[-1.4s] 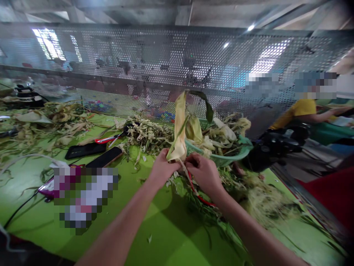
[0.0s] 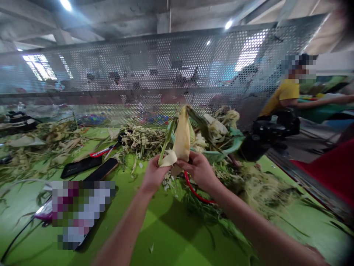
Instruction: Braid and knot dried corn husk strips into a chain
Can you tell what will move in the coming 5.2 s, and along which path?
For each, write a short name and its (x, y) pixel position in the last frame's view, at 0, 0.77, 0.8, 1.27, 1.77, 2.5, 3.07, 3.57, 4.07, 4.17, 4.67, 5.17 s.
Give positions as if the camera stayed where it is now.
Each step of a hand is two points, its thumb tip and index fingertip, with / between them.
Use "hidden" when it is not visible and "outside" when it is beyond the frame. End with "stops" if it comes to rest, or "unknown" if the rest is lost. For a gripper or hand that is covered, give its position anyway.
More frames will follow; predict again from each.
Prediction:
pale corn husk strip bundle: (169, 155) (172, 155) (172, 154) (176, 155) (177, 155) (124, 141) (54, 140) (144, 147) (150, 150) (151, 150) (171, 160) (165, 155)
broad corn husk with dark green tip: (183, 137) (186, 134) (186, 134) (184, 135) (187, 133) (166, 148) (181, 155) (178, 157) (173, 159) (173, 159) hidden hidden
left hand: (173, 165)/(173, 162) (174, 163)/(174, 161) (174, 163)/(173, 161) (175, 164)/(175, 163) (175, 163)/(174, 163) (141, 143)/(139, 142) (84, 140)/(79, 133) (158, 152)/(155, 154) (162, 152)/(163, 154) (160, 152)/(162, 155) (180, 166)/(178, 173) (172, 160)/(173, 171)
right hand: (176, 161)/(174, 158) (177, 160)/(176, 159) (178, 160)/(176, 159) (178, 162)/(179, 165) (179, 160)/(176, 159) (186, 163)/(185, 163) (187, 162)/(190, 166) (168, 166)/(168, 168) (170, 177)/(173, 180) (169, 179)/(172, 183) (177, 158)/(176, 149) (181, 155)/(180, 149)

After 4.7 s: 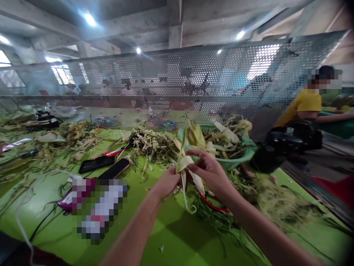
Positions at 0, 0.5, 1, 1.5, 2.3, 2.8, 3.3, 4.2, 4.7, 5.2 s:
pale corn husk strip bundle: (183, 164) (178, 159) (187, 161) (198, 168) (189, 163) (193, 165) (190, 159) (170, 154) stops
left hand: (193, 171)/(190, 178) (185, 164)/(185, 175) (196, 176)/(190, 179) (202, 179)/(201, 194) (189, 168)/(190, 184) (201, 181)/(197, 179) (191, 172)/(193, 175) (179, 160)/(181, 161) (173, 157)/(180, 157) (173, 157)/(177, 159)
right hand: (190, 163)/(189, 155) (194, 160)/(192, 154) (183, 166)/(177, 169) (196, 154)/(191, 168) (256, 126)/(250, 138) (184, 166)/(182, 174) (194, 157)/(191, 159) (180, 173)/(184, 179) (179, 172)/(181, 176) (179, 172)/(180, 181)

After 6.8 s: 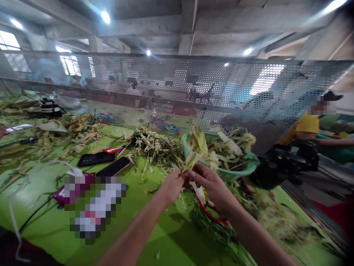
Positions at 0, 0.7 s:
right hand: (189, 171)/(186, 168) (208, 164)/(206, 157)

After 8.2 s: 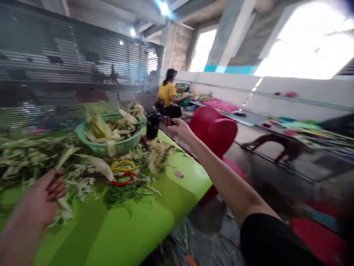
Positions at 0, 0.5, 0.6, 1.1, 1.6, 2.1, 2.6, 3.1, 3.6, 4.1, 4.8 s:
pale corn husk strip bundle: (60, 168) (54, 172) (51, 173) (51, 184) (55, 180) (63, 179) (74, 174) (75, 174) (78, 174) (45, 173) (62, 176)
thin green husk strip: hidden hidden hidden hidden (119, 194) (94, 184) (91, 175) (90, 174) (90, 173) (87, 153) (98, 144)
left hand: (56, 177)/(54, 179) (49, 177)/(47, 181) (49, 168)/(50, 174) (53, 173)/(57, 179) (54, 173)/(61, 180) (64, 172)/(70, 179) (71, 172)/(78, 179) (69, 173)/(77, 180) (71, 174)/(79, 182) (44, 172)/(52, 179) (60, 173)/(69, 181)
right hand: (167, 128)/(170, 121) (200, 123)/(199, 113) (179, 130)/(178, 122) (148, 179)/(147, 177) (119, 190)/(119, 194) (84, 176)/(90, 171) (85, 169)/(89, 168) (88, 168)/(91, 165) (89, 166)/(91, 164) (98, 150)/(103, 148) (104, 136)/(103, 132)

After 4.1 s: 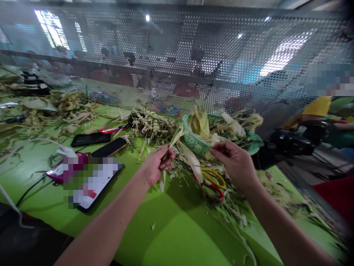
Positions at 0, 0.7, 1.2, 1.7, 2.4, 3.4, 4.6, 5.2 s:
pale corn husk strip bundle: (170, 146) (175, 155) (178, 154) (178, 155) (177, 157) (174, 156) (185, 161) (194, 164)
thin green husk strip: (202, 149) (227, 149) (194, 159) (192, 163) (212, 163) (221, 147) (191, 168) hidden
left hand: (170, 145)/(172, 153) (176, 152)/(176, 161) (179, 152)/(179, 161) (179, 154)/(178, 162) (178, 155)/(178, 163) (176, 152)/(179, 161) (182, 160)/(183, 169) (192, 163)/(193, 173)
right hand: (210, 150)/(212, 150) (250, 146)/(248, 140) (202, 161)/(196, 157) (199, 160)/(199, 163) (225, 162)/(222, 153) (240, 144)/(233, 146) (198, 166)/(198, 169) (201, 160)/(199, 161)

